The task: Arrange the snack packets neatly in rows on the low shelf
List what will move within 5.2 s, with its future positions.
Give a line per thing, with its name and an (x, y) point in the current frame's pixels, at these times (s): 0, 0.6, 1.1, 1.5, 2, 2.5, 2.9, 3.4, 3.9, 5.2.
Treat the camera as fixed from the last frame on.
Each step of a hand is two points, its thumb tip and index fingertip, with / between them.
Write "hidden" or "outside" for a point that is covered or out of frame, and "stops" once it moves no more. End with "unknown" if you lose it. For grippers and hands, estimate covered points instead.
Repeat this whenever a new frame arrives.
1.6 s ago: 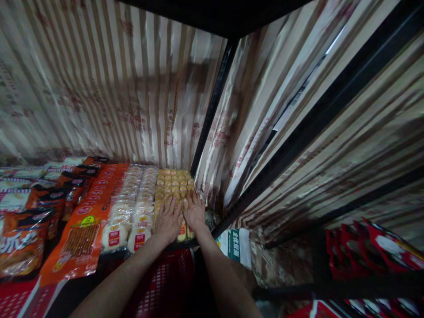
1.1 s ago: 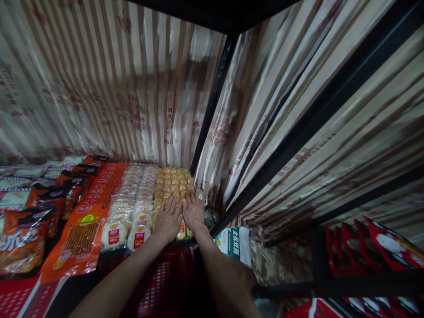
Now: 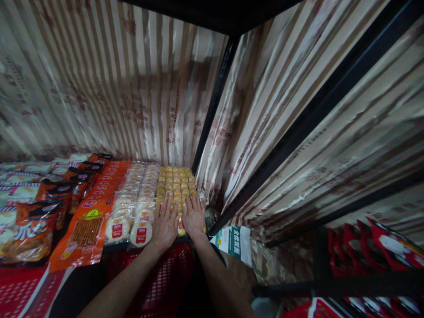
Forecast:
left hand: (177, 217)/(178, 204) (177, 214)/(171, 201) (183, 225)/(185, 209) (182, 227)/(186, 213) (181, 233)/(183, 218) (180, 236)/(183, 220) (177, 248)/(179, 232) (176, 248)/(180, 231) unknown
right hand: (186, 205)/(188, 196) (184, 205)/(185, 197) (190, 207)/(192, 197) (190, 210)/(193, 200) (193, 217)/(198, 206) (192, 223)/(200, 209) (186, 241)/(196, 226) (187, 241)/(196, 225) (187, 239)/(195, 224) (183, 242)/(189, 225)

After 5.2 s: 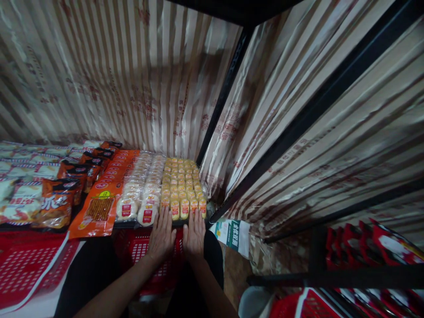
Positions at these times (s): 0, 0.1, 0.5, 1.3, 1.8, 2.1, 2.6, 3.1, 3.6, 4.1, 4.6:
left hand: (173, 229)/(172, 213) (174, 230)/(173, 214) (168, 228)/(169, 211) (147, 218)/(147, 204) (142, 214)/(145, 203) (145, 217)/(146, 206) (142, 215)/(146, 208) (138, 215)/(138, 206) (134, 207)/(129, 193) (137, 207)/(134, 192) (137, 197)/(129, 184)
right hand: (186, 226)/(192, 211) (185, 226)/(190, 212) (177, 221)/(181, 205) (153, 215)/(148, 200) (151, 219)/(146, 203) (150, 219)/(148, 202) (146, 209)/(144, 195) (142, 194)/(143, 187) (145, 195)/(147, 185) (146, 194)/(148, 185) (142, 196)/(143, 184)

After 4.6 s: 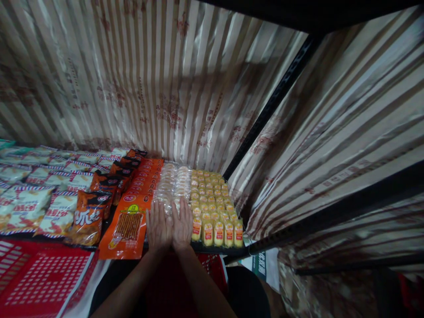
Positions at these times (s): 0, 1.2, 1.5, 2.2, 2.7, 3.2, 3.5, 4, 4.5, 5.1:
left hand: (167, 217)/(161, 203) (168, 217)/(165, 202) (168, 216)/(166, 202) (168, 219)/(165, 204) (168, 218)/(166, 204) (167, 230)/(166, 213) (168, 234)/(169, 218) (168, 235)/(170, 218) (157, 236)/(158, 218) (128, 237)/(134, 218)
right hand: (171, 216)/(173, 202) (171, 214)/(173, 202) (173, 213)/(174, 201) (173, 215)/(174, 203) (174, 213)/(176, 201) (177, 217)/(178, 204) (177, 225)/(176, 213) (170, 222)/(173, 210) (157, 225)/(163, 211) (127, 219)/(133, 208)

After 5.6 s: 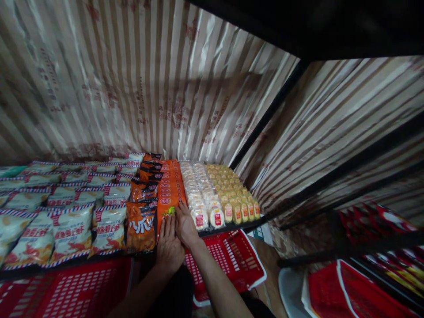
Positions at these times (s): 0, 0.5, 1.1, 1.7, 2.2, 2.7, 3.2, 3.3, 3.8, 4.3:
left hand: (182, 236)/(180, 218) (183, 234)/(181, 216) (183, 232)/(181, 214) (180, 231)/(179, 214) (201, 244)/(205, 228) (203, 242)/(208, 225) (204, 241)/(208, 225) (204, 240)/(208, 225) (207, 241)/(209, 225) (206, 244)/(209, 226)

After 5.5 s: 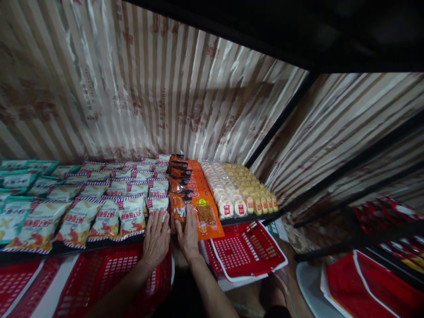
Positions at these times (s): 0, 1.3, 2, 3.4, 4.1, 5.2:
white shrimp snack bag with striped edges: (132, 216) (132, 216) (132, 216) (129, 211) (134, 207) (134, 207)
left hand: (167, 230)/(168, 215) (135, 239)/(137, 221) (134, 242)/(138, 222) (121, 233)/(130, 212) (131, 225)/(134, 209) (133, 219)/(136, 201)
right hand: (179, 221)/(189, 206) (145, 231)/(147, 215) (145, 237)/(152, 222) (148, 223)/(160, 211) (148, 218)/(164, 205) (151, 223)/(162, 210)

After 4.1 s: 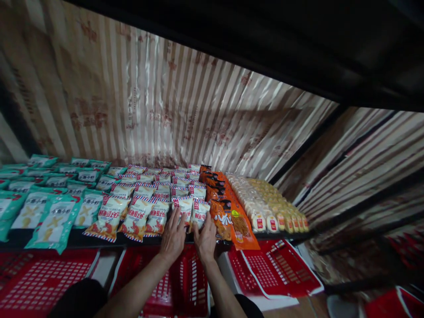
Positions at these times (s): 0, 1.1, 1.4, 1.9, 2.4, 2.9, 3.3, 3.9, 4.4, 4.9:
left hand: (182, 228)/(186, 214) (184, 223)/(188, 206) (182, 218)/(187, 202) (181, 222)/(184, 205) (186, 224)/(187, 207) (188, 224)/(189, 210) (188, 225)/(191, 210) (149, 223)/(143, 210) (141, 224)/(138, 209) (140, 221)/(135, 207)
right hand: (197, 223)/(208, 213) (198, 228)/(205, 217) (200, 228)/(208, 217) (202, 227)/(206, 216) (204, 228)/(206, 215) (201, 231)/(202, 215) (200, 233)/(199, 216) (165, 238)/(161, 224) (157, 229)/(156, 216) (161, 229)/(158, 212)

